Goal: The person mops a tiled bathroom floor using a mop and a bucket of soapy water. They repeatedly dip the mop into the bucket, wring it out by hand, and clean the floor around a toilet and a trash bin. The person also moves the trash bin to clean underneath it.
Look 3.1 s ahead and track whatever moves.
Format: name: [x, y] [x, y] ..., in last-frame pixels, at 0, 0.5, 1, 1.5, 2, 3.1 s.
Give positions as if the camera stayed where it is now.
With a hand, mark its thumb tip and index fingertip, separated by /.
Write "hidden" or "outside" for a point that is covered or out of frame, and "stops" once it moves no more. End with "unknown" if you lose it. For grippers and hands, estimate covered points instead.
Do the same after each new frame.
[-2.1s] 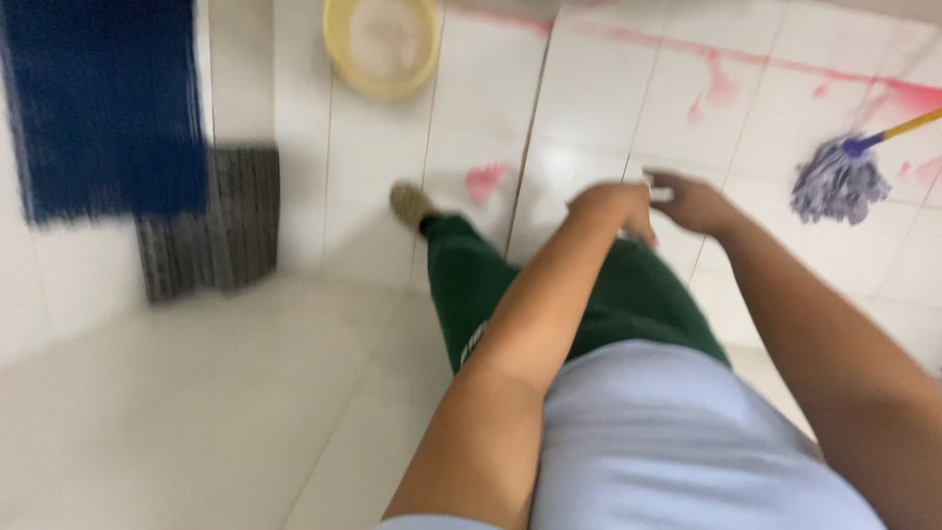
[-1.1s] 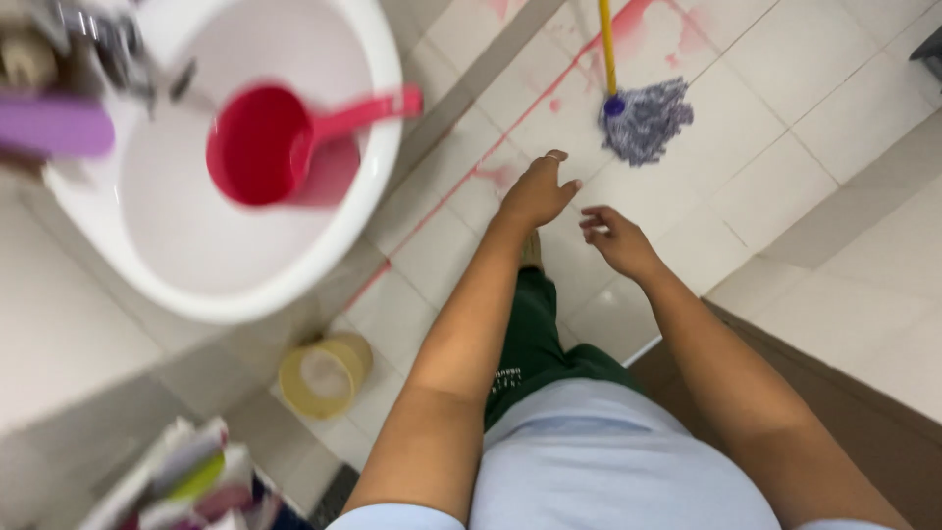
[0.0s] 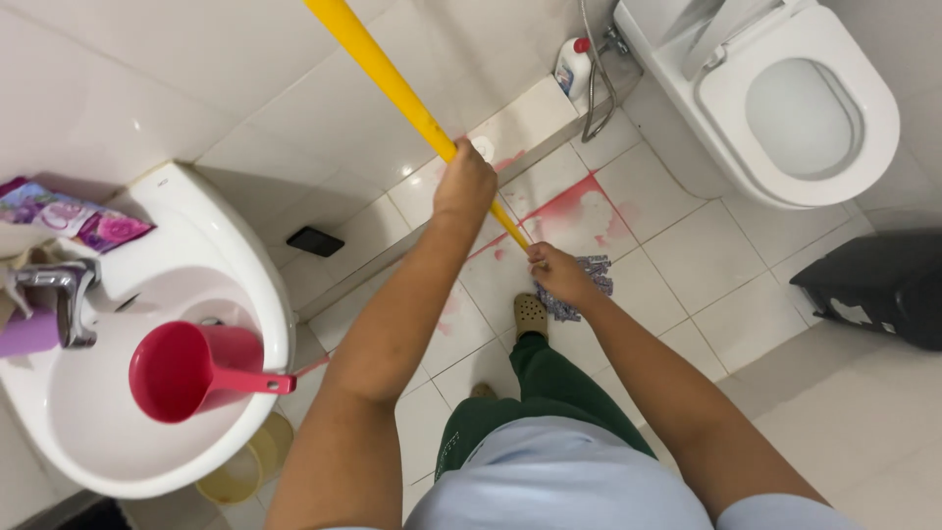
mop with yellow handle: [497, 211] [407, 357] [453, 478] [499, 414] [490, 446] [480, 431]
left hand: [479, 182]/[469, 174] [447, 415]/[443, 402] outside outside/[434, 519] outside outside/[431, 511]
right hand: [534, 270]/[530, 252] [457, 390]/[444, 369] [460, 523]/[451, 513] [521, 444]/[510, 435] [501, 452]/[490, 446] [488, 424]/[476, 416]

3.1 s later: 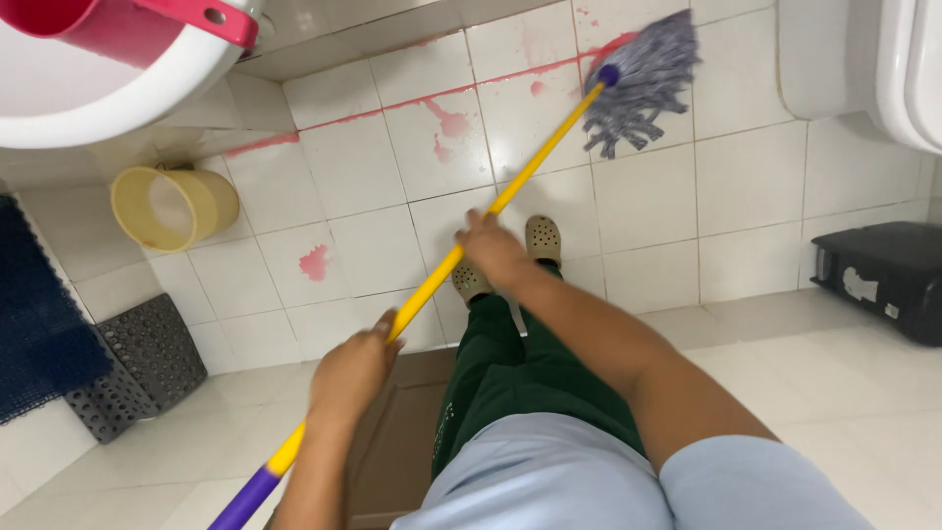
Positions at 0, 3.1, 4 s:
mop with yellow handle: [442, 271] outside outside
right hand: [476, 251]/[465, 239] [5, 412]/outside [109, 404]/[92, 390]

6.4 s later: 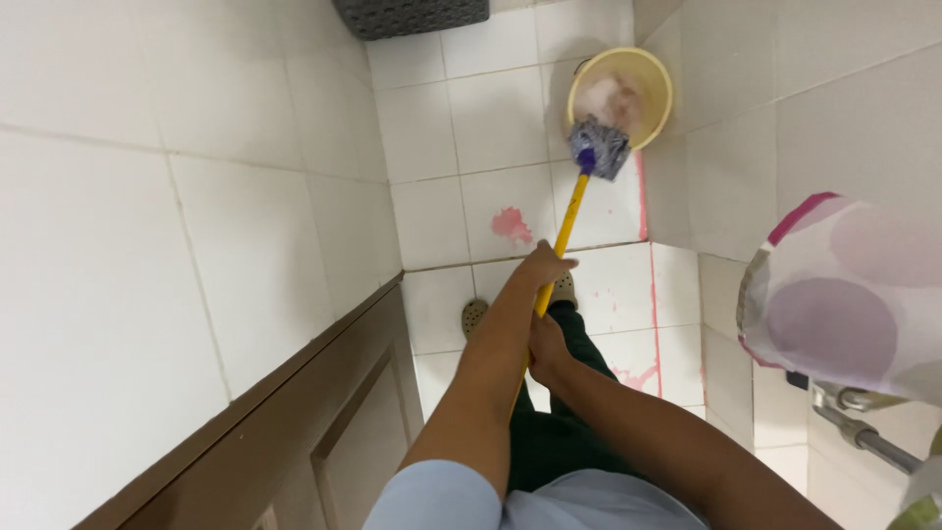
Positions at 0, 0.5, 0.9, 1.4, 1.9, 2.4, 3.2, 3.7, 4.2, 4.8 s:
mop with yellow handle: [548, 291] [542, 285] [539, 291] [517, 282] [490, 309] [476, 315] [517, 324] [522, 323] [524, 324] [532, 326]
left hand: [576, 259]/[549, 251] [545, 303]/[533, 281] [536, 321]/[526, 312] [469, 170]/[515, 193] [476, 170]/[488, 176] [457, 183]/[473, 190] [478, 203]/[480, 193] [477, 175]/[417, 170] [443, 169]/[441, 167] [448, 172]/[445, 169]
right hand: [527, 307]/[518, 310] [591, 233]/[579, 240] [544, 202]/[543, 209] [512, 278]/[507, 292] [483, 327]/[482, 343] [482, 327]/[468, 367] [522, 144]/[494, 178] [475, 165]/[473, 172] [458, 163]/[454, 169] [468, 167]/[447, 159]

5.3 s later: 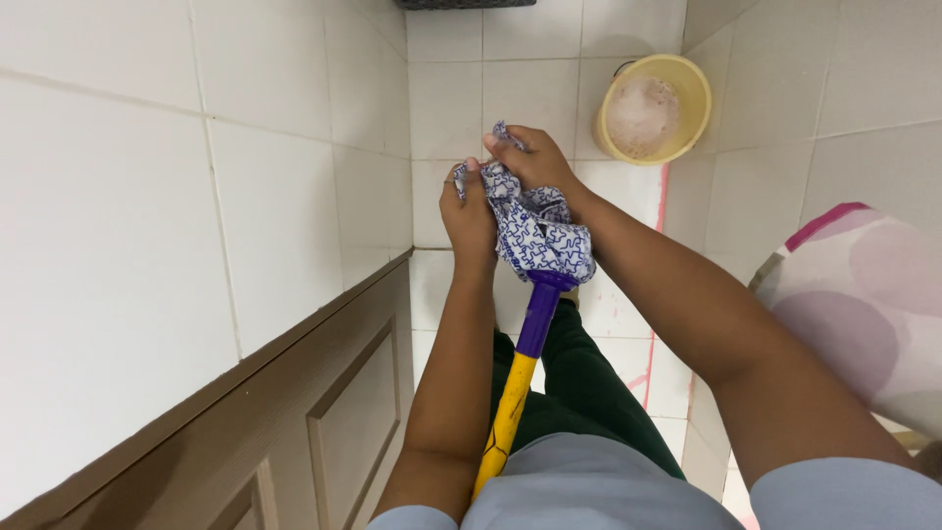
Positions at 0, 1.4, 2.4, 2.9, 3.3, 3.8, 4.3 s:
mop with yellow handle: [536, 324] [503, 322] [495, 322] [489, 322] [492, 315] stops
left hand: [471, 162]/[485, 162] [449, 147]/[462, 141] [515, 241]/[446, 162] [490, 241]/[476, 180] [487, 237]/[480, 184] [503, 231]/[493, 175] [497, 222]/[492, 181]
right hand: [488, 139]/[490, 156] [458, 215]/[460, 214] [469, 169]/[467, 170] [463, 153]/[451, 140] [459, 149]/[466, 150] [495, 112]/[487, 120] [557, 129]/[524, 139]

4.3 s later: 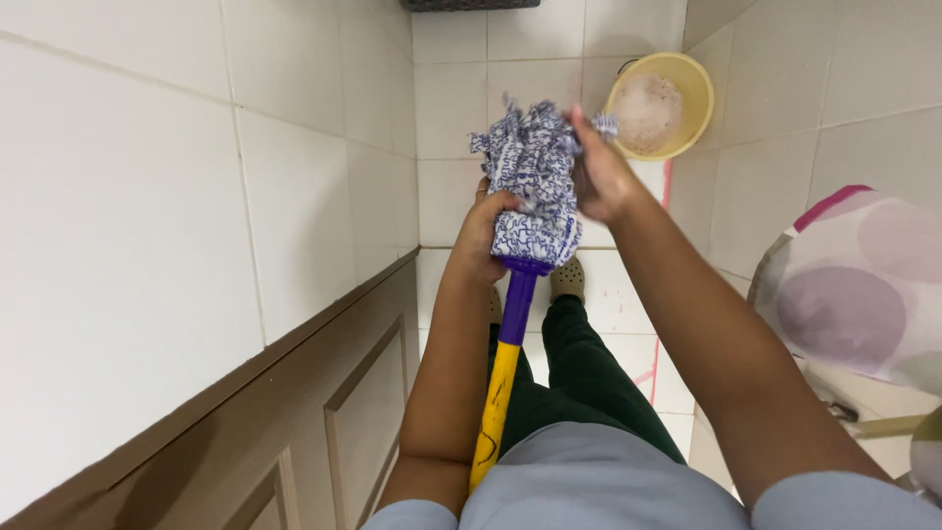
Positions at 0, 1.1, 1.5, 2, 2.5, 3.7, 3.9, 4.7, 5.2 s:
mop with yellow handle: [518, 300] [486, 380] [556, 429] [598, 433] [559, 407] [536, 381] [571, 413] [587, 414] [615, 473]
left hand: [518, 203]/[510, 166] [489, 264]/[492, 260] [575, 482]/[553, 423] [603, 496]/[599, 462] [614, 442]/[614, 425] [516, 390]/[521, 379] [542, 430]/[550, 417] [555, 440]/[577, 412] [600, 500]/[623, 485]
right hand: [575, 112]/[541, 124] [494, 338]/[496, 331] [600, 323]/[595, 324] [643, 382]/[645, 372] [646, 428]/[652, 421] [591, 429]/[612, 396] [571, 437]/[595, 394] [585, 424]/[614, 392] [601, 457]/[615, 455]

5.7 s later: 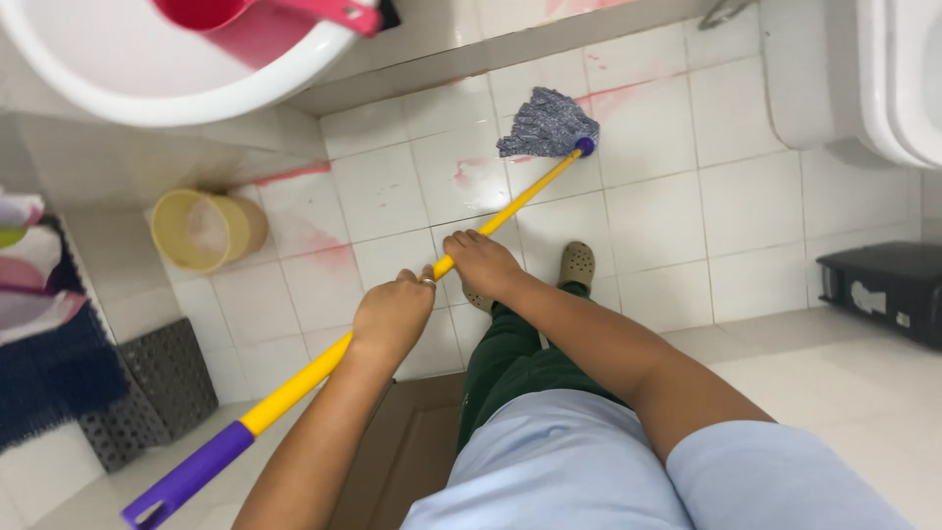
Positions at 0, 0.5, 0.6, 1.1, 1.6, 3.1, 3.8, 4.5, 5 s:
mop with yellow handle: [439, 269] [595, 225] [618, 211] [593, 225] [478, 275] [523, 236] [535, 192] [512, 224] [451, 244]
left hand: [413, 295]/[423, 267] [579, 250]/[588, 221] [601, 238]/[613, 208] [576, 253]/[577, 228] [284, 395]/[300, 347] [449, 316]/[455, 275] [478, 261]/[482, 223] [400, 334]/[407, 291] [299, 369]/[311, 327]
right hand: [460, 266]/[452, 252] [612, 227]/[597, 210] [632, 217]/[621, 200] [611, 223]/[603, 209] [447, 308]/[435, 297] [510, 223]/[553, 214] [529, 186]/[557, 170] [466, 249]/[496, 229] [420, 297]/[410, 266]

